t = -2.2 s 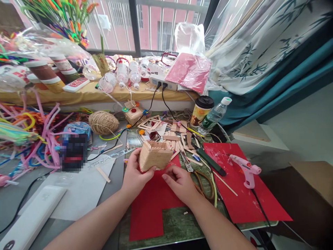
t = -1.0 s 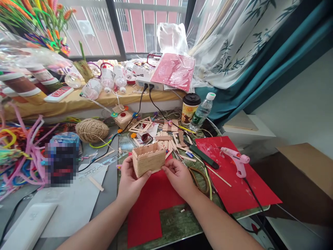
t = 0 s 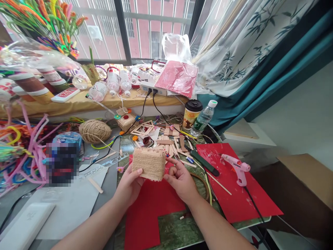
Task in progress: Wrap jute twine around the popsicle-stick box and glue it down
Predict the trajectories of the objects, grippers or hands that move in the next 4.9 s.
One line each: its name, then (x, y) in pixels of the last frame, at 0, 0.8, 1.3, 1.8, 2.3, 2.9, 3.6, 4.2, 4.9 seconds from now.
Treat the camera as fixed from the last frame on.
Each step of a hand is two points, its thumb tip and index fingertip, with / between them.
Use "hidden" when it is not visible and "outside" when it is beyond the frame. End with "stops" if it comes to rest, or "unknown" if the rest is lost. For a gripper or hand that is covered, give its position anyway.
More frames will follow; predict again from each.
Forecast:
right hand: (164, 175)/(165, 160) (165, 173)/(168, 168) (166, 178)/(162, 166) (164, 180)/(163, 164) (161, 182)/(165, 177) (161, 182)/(163, 182) (163, 176)/(165, 178) (162, 176)/(163, 167) (167, 169)/(166, 162)

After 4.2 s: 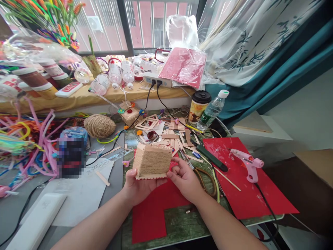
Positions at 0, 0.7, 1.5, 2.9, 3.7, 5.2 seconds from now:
twine-wrapped popsicle-stick box: (152, 162) (159, 155) (156, 156) (157, 156) (157, 155) (157, 159)
left hand: (138, 167)/(157, 158) (145, 162)/(150, 152) (153, 168)/(149, 151) (154, 170)/(153, 153) (153, 171)/(142, 150) (145, 159)/(144, 154)
right hand: (168, 172)/(169, 162) (173, 165)/(171, 157) (171, 167)/(169, 159) (172, 166)/(169, 158) (169, 167)/(168, 159) (163, 176)/(166, 178)

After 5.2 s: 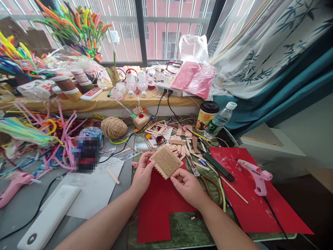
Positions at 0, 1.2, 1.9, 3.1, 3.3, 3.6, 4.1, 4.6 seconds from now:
twine-wrapped popsicle-stick box: (166, 161) (170, 162) (169, 162) (168, 161) (169, 162) (172, 164) stops
left hand: (155, 160)/(154, 156) (161, 176)/(167, 158) (165, 178)/(164, 155) (165, 176)/(161, 153) (167, 176)/(161, 154) (169, 179)/(162, 156) (169, 181)/(160, 152) (170, 179)/(161, 151)
right hand: (171, 178)/(173, 181) (188, 164)/(187, 168) (188, 163)/(187, 165) (174, 178)/(180, 159) (172, 183)/(173, 173) (171, 186)/(167, 180) (176, 179)/(173, 181) (176, 179)/(175, 181)

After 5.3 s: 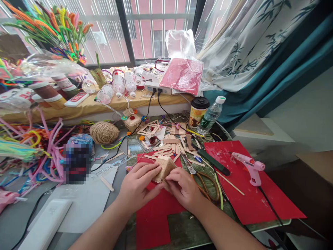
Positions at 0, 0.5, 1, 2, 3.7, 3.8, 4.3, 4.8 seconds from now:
twine-wrapped popsicle-stick box: (164, 169) (162, 176) (163, 175) (162, 181) (156, 174) (155, 173) (153, 173) (152, 173)
pink hot glue gun: (251, 166) (251, 166) (251, 166) (251, 166) hidden (244, 185) (180, 210) (174, 212)
left hand: (160, 184)/(162, 170) (160, 195)/(159, 163) (159, 185)/(159, 164) (161, 195)/(158, 178) (157, 182)/(155, 169) (157, 181)/(153, 170) (155, 180)/(149, 173) (155, 180)/(149, 173)
right hand: (170, 182)/(165, 181) (169, 185)/(165, 185) (170, 185)/(165, 185) (177, 185)/(172, 183) unknown

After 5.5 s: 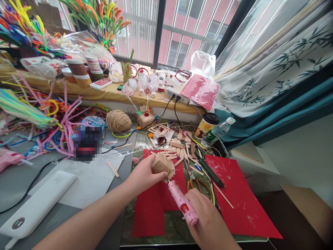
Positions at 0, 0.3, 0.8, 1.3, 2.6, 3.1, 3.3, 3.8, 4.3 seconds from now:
pink hot glue gun: (183, 202) (182, 202) (184, 200) (186, 200) (190, 197) (220, 175) (230, 175) (237, 181) (240, 181)
right hand: (187, 207)/(185, 208) (188, 207)/(185, 209) (189, 204)/(187, 208) (189, 204)/(187, 206) (194, 201)/(191, 205) (215, 182)/(216, 184) (225, 177)/(225, 179) (241, 184)/(248, 181) (168, 169)/(170, 170)

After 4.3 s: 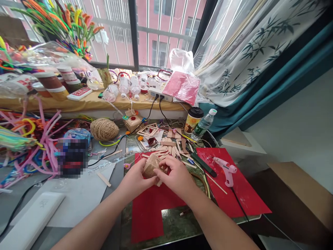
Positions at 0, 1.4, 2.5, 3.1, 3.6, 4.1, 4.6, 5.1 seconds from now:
left hand: (158, 176)/(153, 170) (158, 178)/(152, 166) (158, 178)/(152, 167) (156, 176)/(153, 165) (152, 164)/(151, 166) (156, 178)/(149, 170) (155, 181)/(152, 167) (153, 184)/(152, 168)
right hand: (157, 170)/(158, 170) (166, 163)/(166, 170) (163, 167)/(162, 170) (161, 169)/(161, 173) stops

